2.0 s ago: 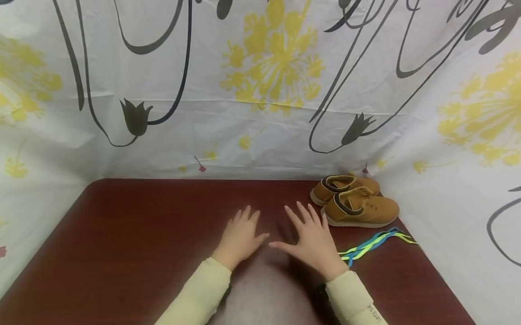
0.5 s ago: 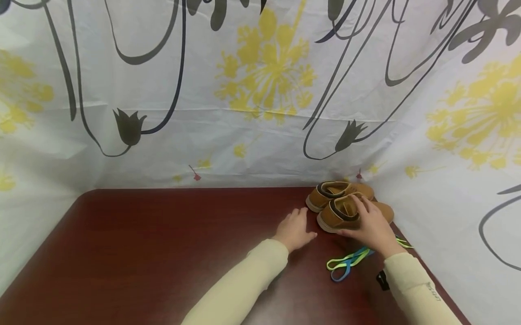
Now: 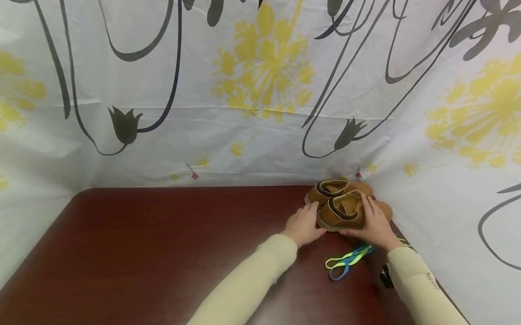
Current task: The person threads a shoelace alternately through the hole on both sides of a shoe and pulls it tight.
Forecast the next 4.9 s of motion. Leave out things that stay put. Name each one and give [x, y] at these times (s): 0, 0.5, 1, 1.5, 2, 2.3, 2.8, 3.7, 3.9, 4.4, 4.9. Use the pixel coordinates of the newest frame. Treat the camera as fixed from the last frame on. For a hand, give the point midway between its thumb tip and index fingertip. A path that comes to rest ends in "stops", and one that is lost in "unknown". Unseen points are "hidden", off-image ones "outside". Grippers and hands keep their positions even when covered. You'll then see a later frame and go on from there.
tan leather shoe: [353, 213] [356, 212] [357, 213] [357, 215] [353, 219] [349, 221] [339, 224] [314, 227] [306, 228] [292, 229] [277, 231]
left hand: [326, 216] [334, 219] [337, 215] [337, 216] [331, 219] [326, 217] [318, 221] [292, 225] [284, 226] [270, 227] [257, 228]
right hand: [357, 212] [360, 210] [356, 213] [355, 216] [350, 218] [345, 221] [336, 223] [312, 226] [305, 226] [297, 226] [292, 228]

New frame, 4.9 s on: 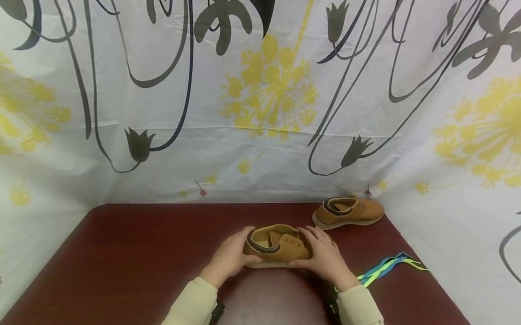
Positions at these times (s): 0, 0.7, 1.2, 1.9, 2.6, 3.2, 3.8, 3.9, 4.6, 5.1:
tan leather shoe: [283, 247] [258, 247] [253, 246] [260, 240] [260, 233] stops
blue shoelace: [380, 266] [380, 266] [380, 266] [380, 266] [380, 266] [355, 268] [348, 259] [349, 256] [346, 240] [319, 236]
left hand: [263, 244] [241, 243] [229, 244] [239, 231] [256, 237] stops
right hand: [298, 245] [277, 244] [267, 243] [303, 231] [358, 273] [361, 284] [361, 272] [362, 269] [368, 245] [355, 237]

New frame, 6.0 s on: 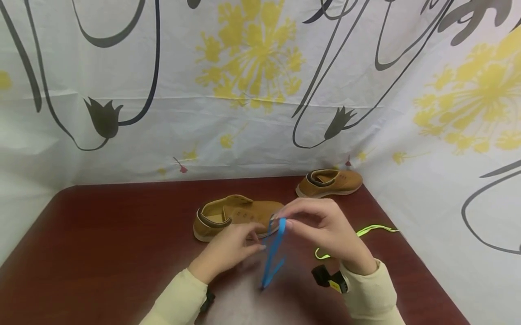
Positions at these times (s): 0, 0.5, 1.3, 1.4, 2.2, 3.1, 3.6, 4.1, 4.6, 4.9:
tan leather shoe: [239, 216] [239, 216] [239, 216] [239, 216] [239, 216] [239, 216] [249, 213] stops
blue shoelace: [273, 255] [267, 266] [250, 284] stops
left hand: [269, 238] [265, 241] [257, 223] [258, 222] [260, 221] [253, 212] [254, 214] [255, 215] [249, 214] [249, 216]
right hand: [286, 223] [278, 238] [268, 234] [265, 226] [258, 219] [259, 221] [261, 224] [261, 230] [256, 230] [255, 230]

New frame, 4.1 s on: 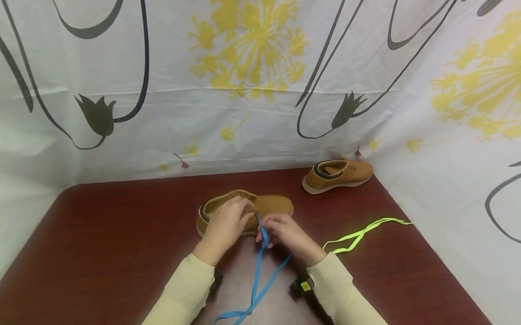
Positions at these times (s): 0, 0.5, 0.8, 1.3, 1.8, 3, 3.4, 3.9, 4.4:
blue shoelace: [256, 283] [256, 284] [256, 284] [256, 283] [255, 282] [255, 281] [253, 278] [246, 271] [249, 260]
left hand: [259, 212] [252, 211] [252, 213] [258, 221] [262, 219] [258, 197] [256, 191] [240, 184] [223, 174]

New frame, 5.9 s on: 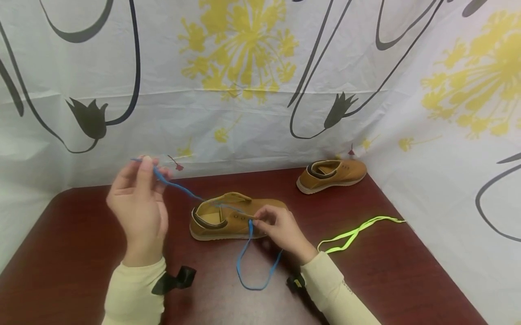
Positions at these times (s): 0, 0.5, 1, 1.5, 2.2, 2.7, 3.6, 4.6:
left hand: [156, 157] [227, 177] [251, 193] [252, 203] [250, 203] [249, 202] [249, 202] [235, 195]
right hand: [258, 221] [259, 215] [257, 199] [253, 198] [253, 195] [252, 198] [250, 197] [250, 192]

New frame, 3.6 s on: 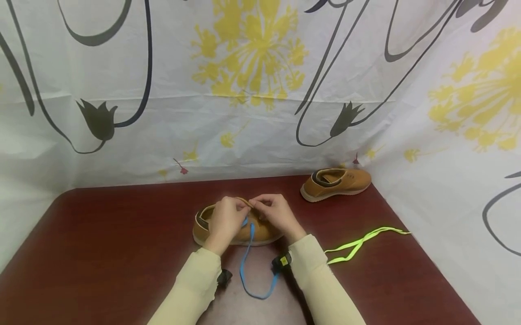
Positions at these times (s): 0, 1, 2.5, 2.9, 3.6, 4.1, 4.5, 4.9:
blue shoelace: [249, 247] [251, 241] [251, 238] [252, 229] [250, 208] [251, 198] stops
left hand: [254, 207] [240, 200] stops
right hand: [254, 203] [255, 197] [260, 173] [273, 140] [278, 100] [285, 74] [283, 67] [278, 82]

